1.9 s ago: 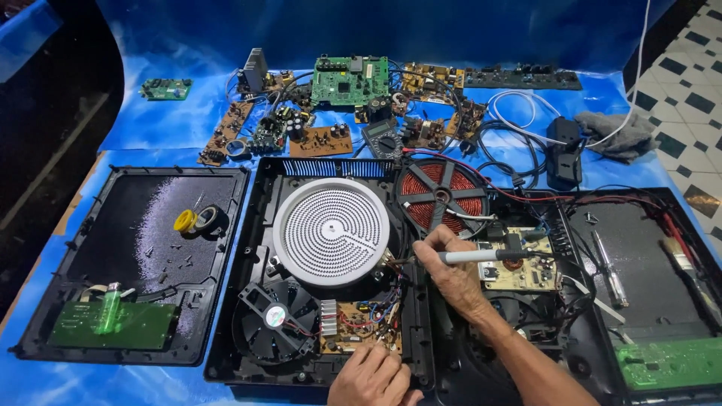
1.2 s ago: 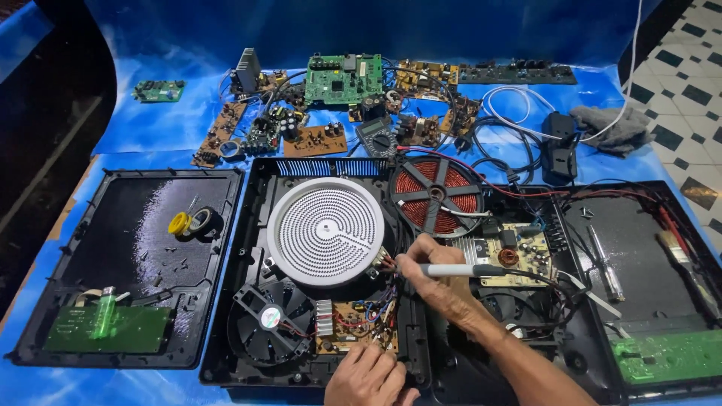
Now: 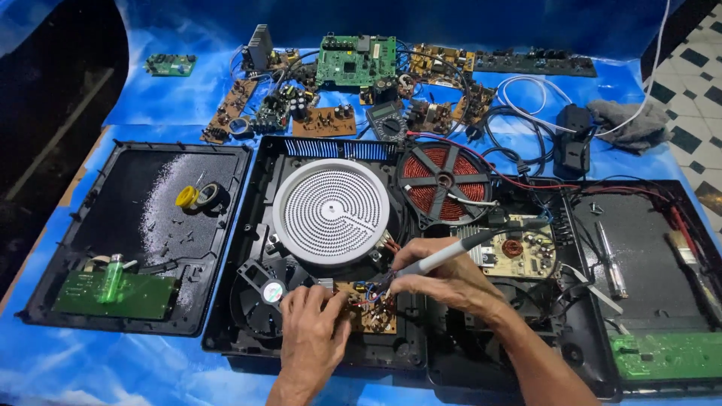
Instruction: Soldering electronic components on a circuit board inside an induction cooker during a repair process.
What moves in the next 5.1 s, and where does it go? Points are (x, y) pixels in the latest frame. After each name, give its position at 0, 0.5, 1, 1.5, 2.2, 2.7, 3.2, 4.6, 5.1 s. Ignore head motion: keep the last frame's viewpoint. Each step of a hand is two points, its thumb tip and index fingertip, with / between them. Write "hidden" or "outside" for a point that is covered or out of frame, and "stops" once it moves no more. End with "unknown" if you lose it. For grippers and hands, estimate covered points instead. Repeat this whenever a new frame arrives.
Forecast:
grey and white soldering iron: (434, 259) (418, 274) (432, 282) (400, 307) (409, 280) (386, 296) (383, 283) (404, 264) (396, 267)
left hand: (345, 320)/(345, 293) (342, 298)/(343, 298) (336, 296)/(342, 296) (337, 317)/(342, 294) (335, 322)/(340, 294) (338, 323)/(340, 294) (338, 326)/(341, 295) (337, 318)/(337, 296) (324, 324)/(337, 296)
right hand: (391, 288)/(392, 277) (386, 303)/(382, 287) (386, 307)/(388, 291) (369, 321)/(370, 305) (372, 299)/(377, 287) (354, 300)/(370, 294) (358, 286)/(369, 285) (368, 276)/(373, 276) (363, 282)/(368, 279)

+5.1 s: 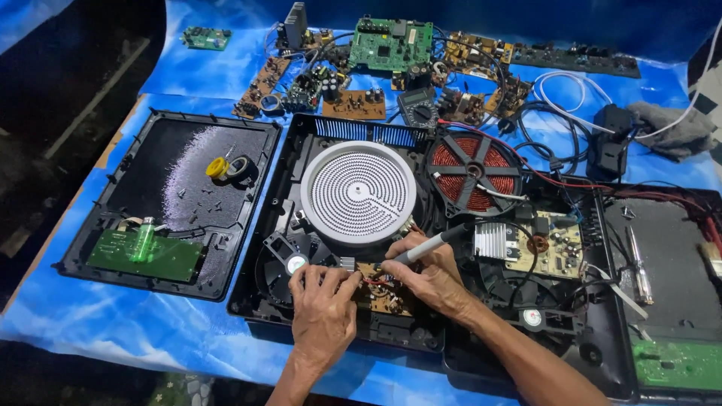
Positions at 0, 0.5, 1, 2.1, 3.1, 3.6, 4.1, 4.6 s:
grey and white soldering iron: (420, 250) (419, 252) (448, 241) (416, 272) (415, 271) (425, 268) (429, 268) (440, 249)
left hand: (343, 300)/(358, 273) (345, 300)/(358, 273) (349, 300)/(357, 274) (366, 318)/(360, 295) stops
right hand: (385, 262)/(390, 260) (383, 264)/(391, 263) (401, 254)/(400, 257) (376, 283)/(381, 283) (377, 287)/(378, 281) (385, 275)/(393, 276) (397, 265)/(407, 277) (403, 259)/(412, 273)

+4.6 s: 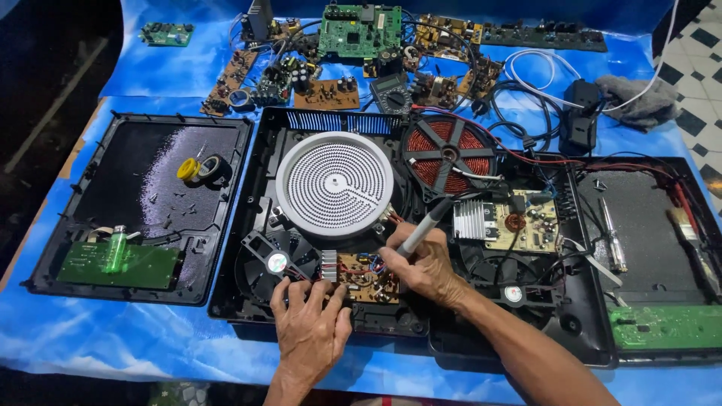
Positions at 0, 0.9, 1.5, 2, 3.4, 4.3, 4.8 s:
grey and white soldering iron: (417, 235) (402, 255) (406, 259) (398, 267) (388, 268) stops
left hand: (347, 308)/(342, 285) (347, 307)/(343, 286) (345, 307)/(343, 285) (346, 307)/(343, 286) (343, 307)/(337, 289) (319, 284)/(320, 277) (316, 278)/(320, 275)
right hand: (381, 248)/(391, 261) (371, 266)/(385, 269) (371, 264)/(385, 274) (365, 272)/(381, 278) (349, 286)/(351, 273) (350, 283)/(350, 269) (347, 289)/(348, 269)

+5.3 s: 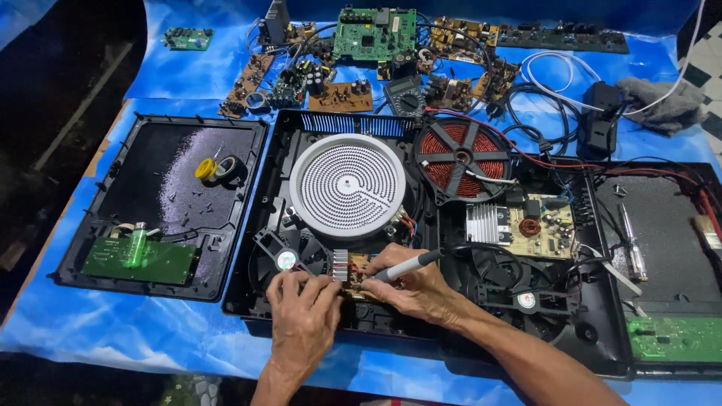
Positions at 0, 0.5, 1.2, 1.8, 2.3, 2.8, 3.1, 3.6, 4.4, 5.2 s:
grey and white soldering iron: (399, 268) (397, 269) (401, 263) (404, 259) (401, 264) (397, 268) (399, 264) (403, 258) (412, 245) (424, 231)
left hand: (336, 294)/(336, 282) (343, 304)/(340, 278) (341, 304)/(340, 278) (340, 303)/(340, 277) (340, 303)/(341, 277) (340, 303)/(340, 277) (340, 303)/(341, 278) (339, 302)/(341, 278) (358, 281)/(361, 268) (354, 280)/(359, 272)
right hand: (363, 283)/(367, 276) (362, 284)/(364, 278) (368, 278)/(373, 276) (373, 276)/(379, 275) (367, 278)/(370, 277) (363, 283)/(364, 278) (363, 278)/(367, 275) (372, 273)/(379, 274) (382, 253)/(394, 258) (392, 241)/(398, 241)

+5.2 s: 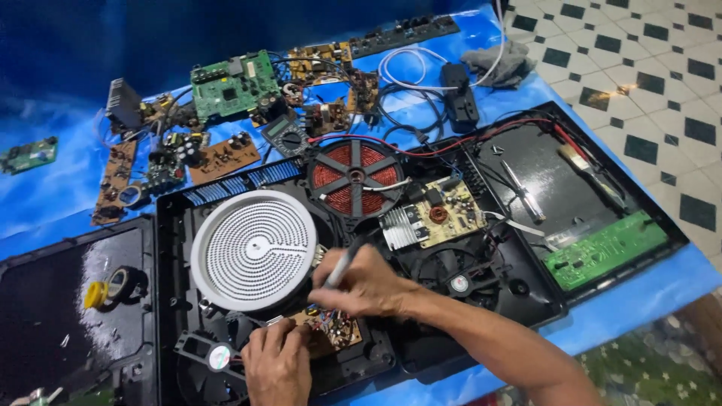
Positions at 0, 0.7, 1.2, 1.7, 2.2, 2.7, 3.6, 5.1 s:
grey and white soldering iron: (341, 268) (361, 242) (378, 264) (379, 252) (377, 256) (375, 259) (385, 231) (365, 273)
left hand: (303, 339)/(304, 328) (313, 333)/(306, 320) (303, 302)/(304, 295) (298, 297)/(303, 292) (297, 289)/(299, 294) (295, 291)/(299, 294) (297, 304)/(291, 324) (325, 357)/(319, 343)
right hand: (313, 293)/(320, 290) (339, 282)/(337, 272) (341, 287)/(349, 281) (334, 263)/(338, 265) (332, 266)/(332, 265) (331, 268)/(332, 267) (351, 272)/(347, 262) (346, 308)/(340, 299)

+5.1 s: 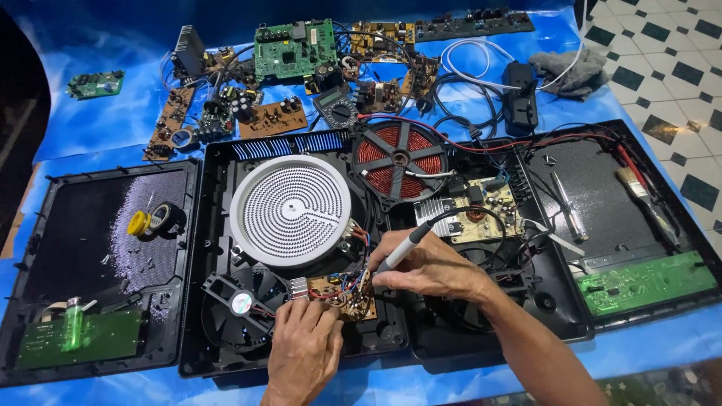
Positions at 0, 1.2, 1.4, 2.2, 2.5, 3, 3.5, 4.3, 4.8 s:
grey and white soldering iron: (398, 254) (385, 265) stops
left hand: (341, 326)/(336, 312) (343, 329)/(338, 320) (343, 331)/(338, 320) (344, 327)/(338, 327) (344, 326)/(337, 320) (343, 326)/(333, 331) stops
right hand: (373, 283)/(368, 273) (362, 291)/(360, 288) (366, 294)/(362, 287) (362, 291)/(363, 289) (368, 287)/(364, 284) (368, 290)/(363, 287) (370, 290)/(360, 288) (366, 298)/(363, 294) (362, 298)/(363, 290)

